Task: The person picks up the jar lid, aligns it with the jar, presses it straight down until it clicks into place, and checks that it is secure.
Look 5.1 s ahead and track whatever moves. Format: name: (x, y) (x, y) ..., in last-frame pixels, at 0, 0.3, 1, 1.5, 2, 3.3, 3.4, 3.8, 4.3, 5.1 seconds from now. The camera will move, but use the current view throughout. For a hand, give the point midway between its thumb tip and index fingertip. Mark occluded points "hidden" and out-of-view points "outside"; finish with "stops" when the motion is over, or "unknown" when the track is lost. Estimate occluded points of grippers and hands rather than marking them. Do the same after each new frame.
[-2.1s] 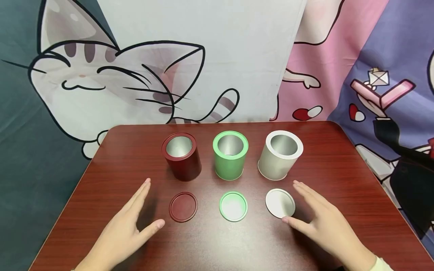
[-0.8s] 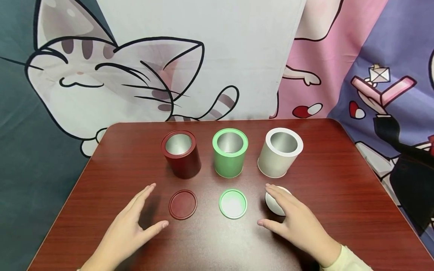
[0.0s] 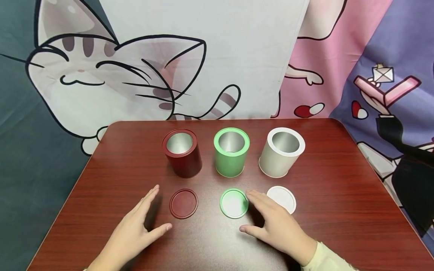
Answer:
left hand: (164, 206) (167, 208) (171, 211) stops
right hand: (243, 213) (236, 214) (223, 216) (215, 218) (209, 216) (199, 218) (198, 218) (196, 218) (195, 217) (197, 210)

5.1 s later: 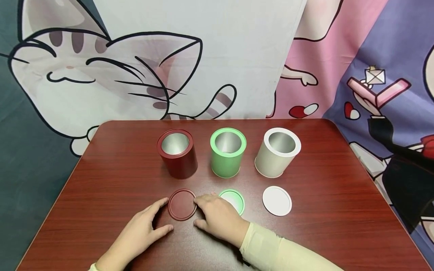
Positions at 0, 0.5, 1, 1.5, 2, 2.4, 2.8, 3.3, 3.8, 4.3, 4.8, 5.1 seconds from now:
dark red round lid: (182, 204) (182, 204) (182, 205) (182, 205) (181, 204) (181, 205) (181, 204) (180, 197) (179, 193) (177, 190) (176, 185) (175, 181)
left hand: (169, 214) (169, 210) (168, 207) (169, 207) (170, 206) (170, 207) (170, 206) (168, 200) (166, 197) (164, 194) (162, 188) (161, 186)
right hand: (193, 212) (195, 212) (194, 207) (192, 204) (192, 203) (191, 203) (190, 201) (188, 196) (186, 193) (185, 190) (184, 185) (183, 183)

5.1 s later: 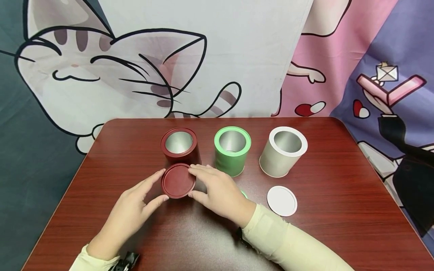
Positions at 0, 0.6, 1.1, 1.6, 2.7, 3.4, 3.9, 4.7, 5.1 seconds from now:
dark red round lid: (179, 181) (178, 175) (179, 168) (179, 163) (178, 155) (178, 149) (177, 144) stops
left hand: (164, 185) (163, 179) (164, 171) (165, 166) (166, 158) (167, 152) (165, 147) (167, 142) (166, 142)
right hand: (187, 182) (187, 178) (189, 172) (189, 168) (188, 158) (186, 153) (185, 148) (185, 144) (185, 143)

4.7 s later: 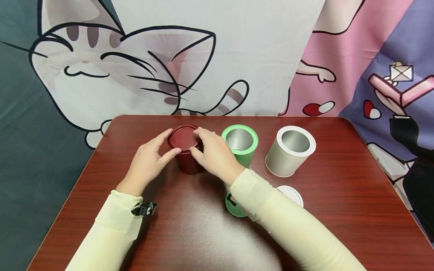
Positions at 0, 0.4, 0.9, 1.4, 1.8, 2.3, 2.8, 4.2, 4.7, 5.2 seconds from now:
left hand: (174, 140) (174, 139) (173, 138) (172, 137) (173, 137) (174, 138) (174, 139) (177, 141) (182, 145) (186, 150)
right hand: (192, 141) (192, 140) (192, 138) (191, 136) (192, 136) (193, 135) (193, 136) (196, 140) (202, 145) (209, 147)

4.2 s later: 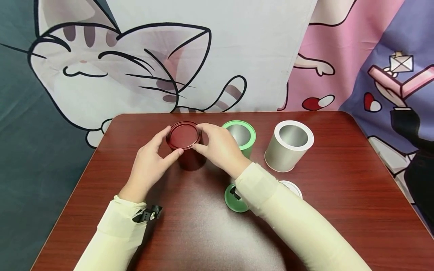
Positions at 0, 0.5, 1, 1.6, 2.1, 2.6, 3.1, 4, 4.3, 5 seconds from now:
left hand: (174, 138) (179, 142) (183, 146) (191, 154) (195, 161) (205, 169) (214, 177) (225, 191) (227, 193) (227, 199)
right hand: (192, 137) (199, 141) (206, 144) (213, 150) (217, 158) (229, 164) (239, 174) (244, 187) (245, 191) (249, 196)

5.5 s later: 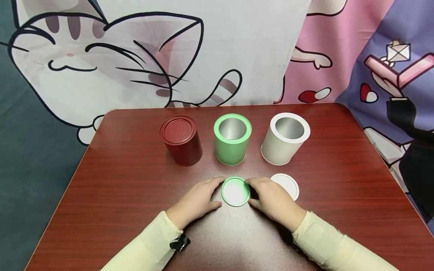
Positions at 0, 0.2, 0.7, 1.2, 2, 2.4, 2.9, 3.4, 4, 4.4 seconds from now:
green round lid: (235, 191) (235, 191) (235, 191) (236, 188) (234, 178) (234, 173) (233, 164) (232, 156) (232, 148) (232, 142)
left hand: (223, 191) (224, 191) (227, 190) (225, 187) (221, 179) (220, 173) (219, 166) (218, 157) (218, 148) (218, 143)
right hand: (247, 193) (246, 193) (245, 192) (247, 188) (247, 180) (247, 175) (247, 167) (247, 157) (246, 149) (247, 143)

